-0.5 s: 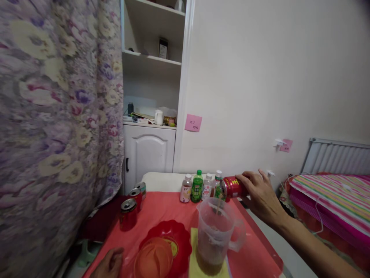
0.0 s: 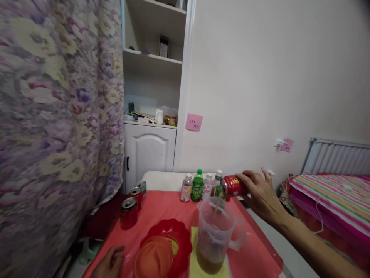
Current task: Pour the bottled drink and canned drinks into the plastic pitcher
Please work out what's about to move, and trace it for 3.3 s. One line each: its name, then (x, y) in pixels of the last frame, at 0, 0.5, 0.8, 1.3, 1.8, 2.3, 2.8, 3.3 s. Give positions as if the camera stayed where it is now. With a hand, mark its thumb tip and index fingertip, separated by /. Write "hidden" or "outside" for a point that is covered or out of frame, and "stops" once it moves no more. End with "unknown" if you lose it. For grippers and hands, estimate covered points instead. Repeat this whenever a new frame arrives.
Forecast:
red drink can: (234, 185) (234, 184) (234, 183) (233, 182) (232, 181) (231, 182) (228, 185) (224, 186)
right hand: (245, 188)/(237, 176) (245, 186)/(236, 175) (245, 185)/(236, 174) (245, 183)/(237, 172) (244, 182)/(235, 171) (242, 182)/(233, 172) (240, 182)/(230, 174) (238, 182)/(225, 175)

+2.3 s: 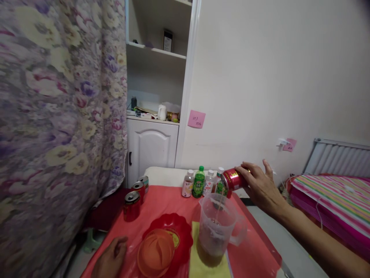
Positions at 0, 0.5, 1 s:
red drink can: (234, 179) (231, 182) (226, 182)
right hand: (245, 179)/(236, 169) (243, 180)/(233, 171) (241, 179)/(228, 172)

